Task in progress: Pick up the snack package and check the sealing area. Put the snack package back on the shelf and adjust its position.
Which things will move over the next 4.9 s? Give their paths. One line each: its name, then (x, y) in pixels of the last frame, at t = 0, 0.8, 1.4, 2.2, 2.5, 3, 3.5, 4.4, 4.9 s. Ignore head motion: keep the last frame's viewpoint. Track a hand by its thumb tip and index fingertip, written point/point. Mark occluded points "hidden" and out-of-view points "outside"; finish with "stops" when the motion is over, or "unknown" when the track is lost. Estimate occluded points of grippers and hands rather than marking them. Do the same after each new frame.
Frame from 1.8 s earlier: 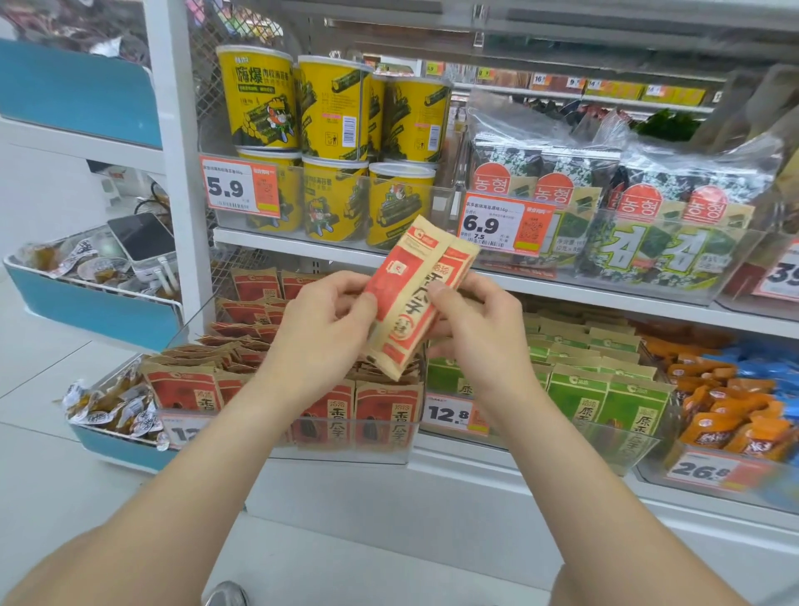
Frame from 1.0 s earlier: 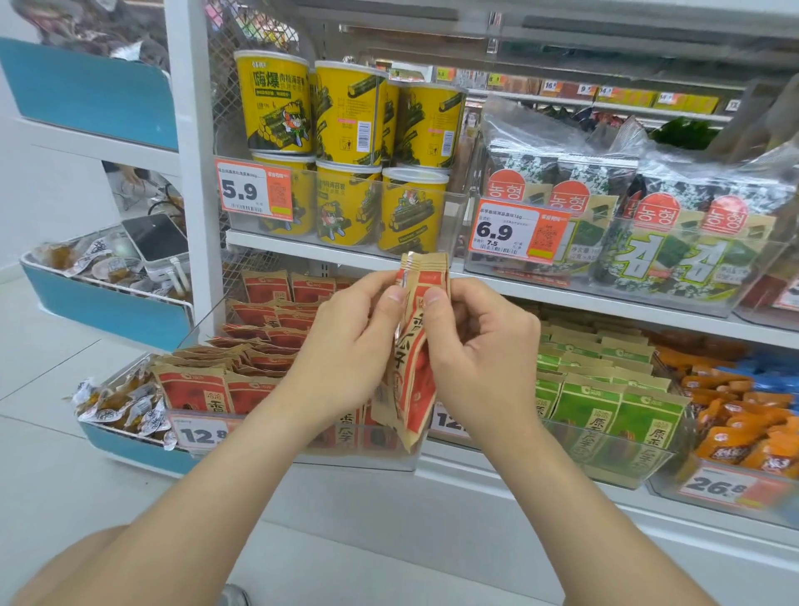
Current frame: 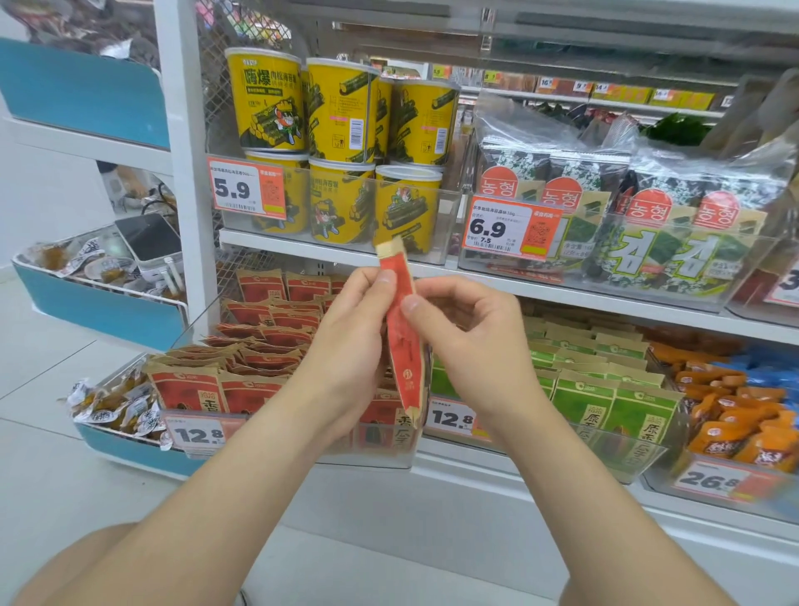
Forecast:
red sunflower seed packet: (403, 331) (412, 261) (402, 285) (416, 280) (422, 276) (413, 267) (412, 291) (401, 324) (408, 300)
left hand: (389, 274)/(407, 293) (413, 319)/(411, 316) (402, 307)/(378, 295) (424, 338)/(387, 311) (421, 334)/(393, 313) (404, 335)/(397, 353) (387, 331)/(384, 350) (395, 291)/(416, 328) (429, 325)/(423, 323)
right hand: (407, 303)/(407, 294) (435, 286)/(431, 308) (422, 296)/(401, 323) (435, 300)/(427, 309) (428, 295)/(425, 319) (412, 300)/(418, 330) (419, 304)/(414, 318) (430, 295)/(424, 317) (413, 289)/(418, 274)

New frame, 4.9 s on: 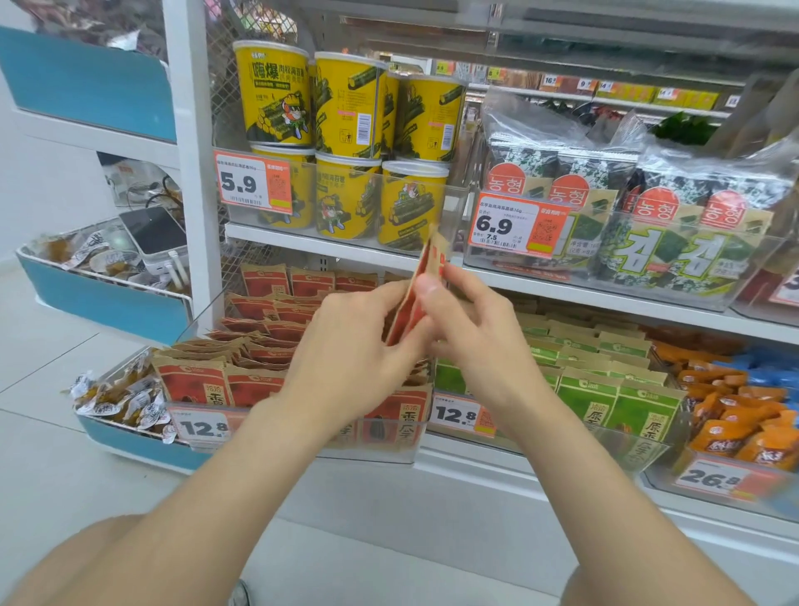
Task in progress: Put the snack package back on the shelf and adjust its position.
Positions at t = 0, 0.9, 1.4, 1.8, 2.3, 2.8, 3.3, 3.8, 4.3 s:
red sunflower seed packet: (416, 295) (443, 285) (398, 317) (401, 323) (397, 340) (397, 352) hidden hidden hidden
red sunflower seed packet: hidden hidden (400, 289) (400, 289) (400, 289) (385, 296) (393, 293) (407, 288) (400, 312)
left hand: (437, 320)/(430, 318) (388, 279)/(399, 300) (397, 363)/(379, 348) (387, 339)/(386, 326) (388, 337)/(384, 332) (380, 347)/(365, 302) (349, 333)/(348, 333) (373, 302)/(363, 308) (390, 262)/(388, 255)
right hand: (421, 284)/(424, 270) (447, 287)/(475, 265) (416, 309)/(404, 301) (425, 312)/(413, 308) (413, 318)/(410, 312) (393, 317)/(400, 278) (414, 320)/(402, 310) (422, 261)/(429, 264) (424, 265)/(428, 275)

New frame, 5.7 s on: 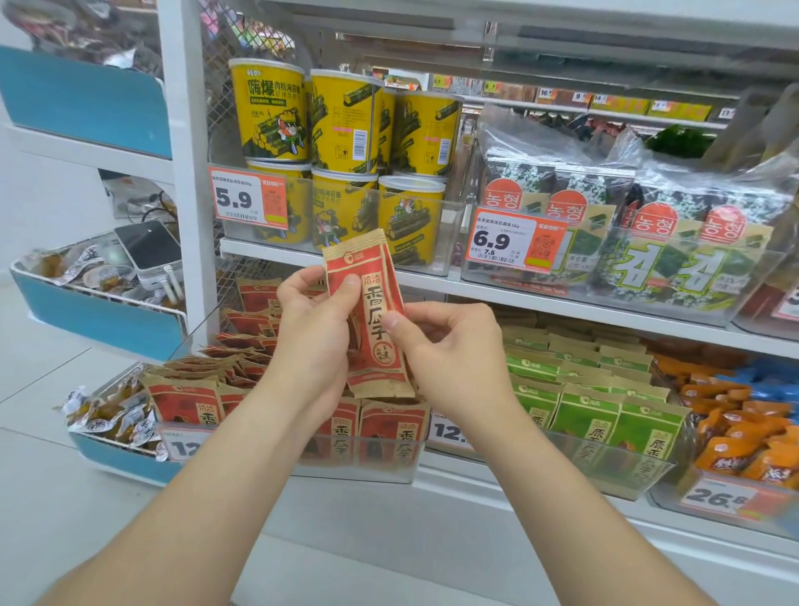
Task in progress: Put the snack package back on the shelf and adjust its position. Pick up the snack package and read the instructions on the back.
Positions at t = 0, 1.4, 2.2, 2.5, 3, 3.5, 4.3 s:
red sunflower seed packet: (371, 317) (407, 286) (425, 260) (409, 260) (416, 260) (401, 290) (390, 351)
left hand: (355, 275)/(335, 269) (419, 357)/(404, 306) (415, 347)/(405, 287) (396, 290)/(395, 285) (400, 311)/(400, 281) (400, 286)/(392, 289) (390, 291)/(402, 292)
right hand: (393, 315)/(385, 317) (434, 296)/(411, 311) (448, 272)/(444, 276) (401, 283)/(418, 266) (421, 296)/(418, 298) (402, 336)/(414, 335) (416, 302)/(401, 312)

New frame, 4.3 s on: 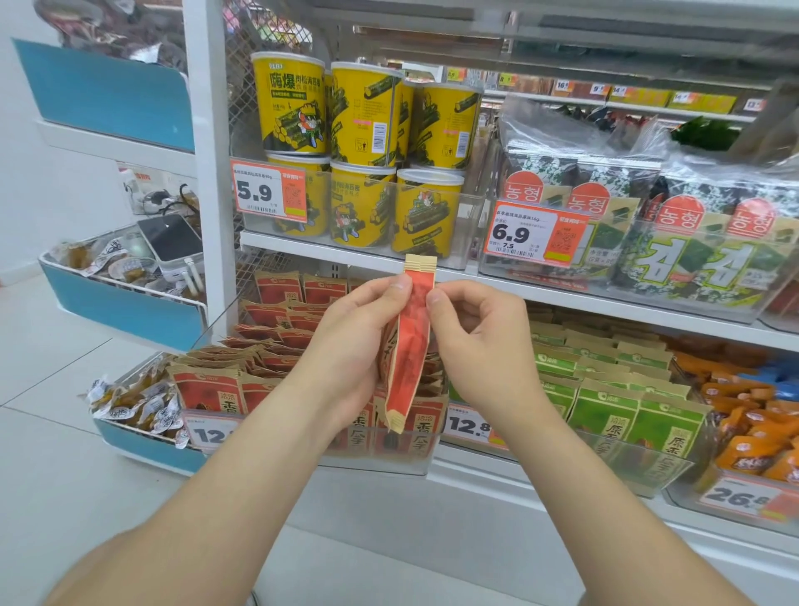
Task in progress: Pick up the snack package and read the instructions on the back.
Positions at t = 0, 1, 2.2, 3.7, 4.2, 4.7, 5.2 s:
red sunflower seed packet: (409, 342) (437, 340) (424, 274) (456, 297) (466, 267) (425, 301) (401, 331)
left hand: (410, 283)/(421, 285) (409, 287)/(422, 285) (424, 333)/(412, 293) (435, 331)/(441, 325) (418, 319)/(424, 307) (414, 412)/(391, 366) (410, 398)/(381, 374)
right hand: (435, 295)/(421, 305) (426, 283)/(426, 284) (437, 275)/(441, 320) (487, 263)/(471, 276) (485, 266)/(490, 267) (444, 310)/(435, 288) (419, 340)/(428, 326)

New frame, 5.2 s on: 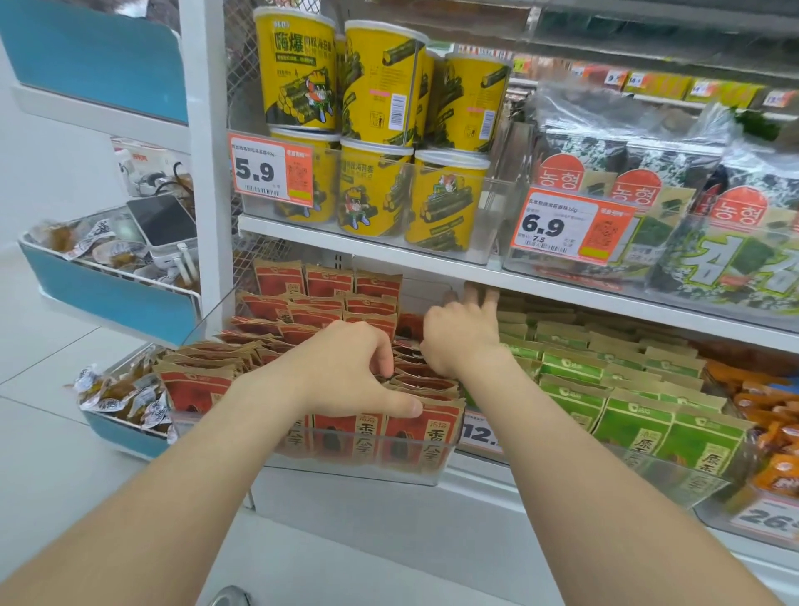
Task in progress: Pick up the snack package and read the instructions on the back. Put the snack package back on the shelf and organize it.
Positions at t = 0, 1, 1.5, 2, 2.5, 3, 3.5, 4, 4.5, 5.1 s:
left hand: (425, 407)/(392, 378) (383, 412)/(362, 314) (371, 385)/(353, 304) (364, 357)/(373, 312) (366, 356)/(362, 302) (356, 370)/(334, 308) (306, 362)/(303, 305) (278, 357)/(272, 331) (243, 381)/(257, 357) (240, 321)/(254, 286)
right hand: (431, 339)/(440, 324) (411, 328)/(424, 283) (399, 322)/(411, 285) (395, 331)/(416, 310) (402, 306)/(417, 280) (356, 339)/(362, 295) (349, 331)/(368, 297) (294, 352)/(309, 296) (299, 322)/(324, 284) (298, 318)/(341, 289)

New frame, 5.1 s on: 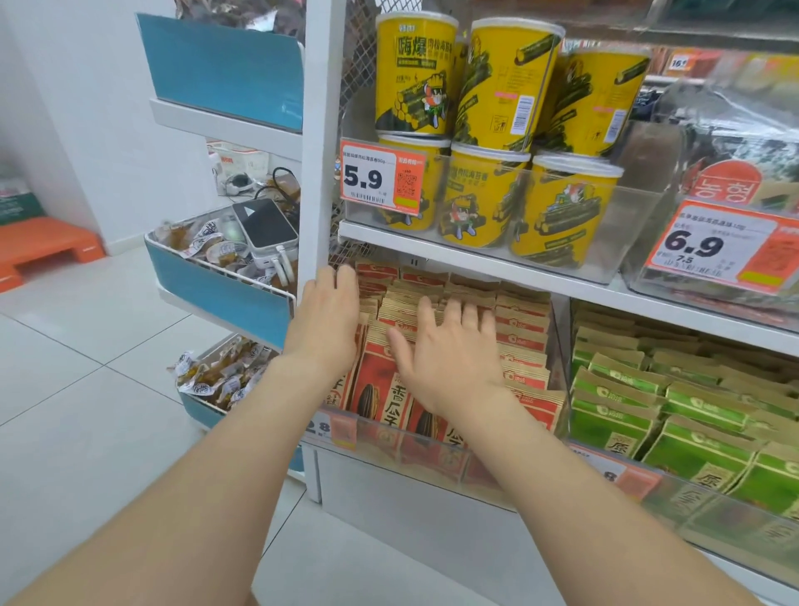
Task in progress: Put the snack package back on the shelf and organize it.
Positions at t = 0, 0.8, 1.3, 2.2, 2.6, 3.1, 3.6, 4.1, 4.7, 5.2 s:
clear plastic bin of red seed packets: (422, 381) (422, 381) (422, 381) (422, 381) (422, 381) (422, 381) (422, 381) (422, 381) (442, 354) (443, 357)
left hand: (335, 326)/(351, 292) (328, 341)/(339, 307) (330, 346)/(336, 298) (332, 343)/(352, 343) (407, 355)/(431, 313) (445, 403)/(425, 309) (433, 356)/(439, 311) (393, 434)/(387, 422) (364, 371)/(389, 374) (391, 368)/(403, 367)
right hand: (395, 328)/(434, 299) (362, 301)/(374, 272) (366, 290)/(384, 257) (399, 324)/(421, 299) (426, 346)/(462, 312) (470, 374)/(480, 297) (507, 395)/(509, 353) (469, 445)/(480, 445) (501, 397)/(484, 392) (459, 385)/(473, 387)

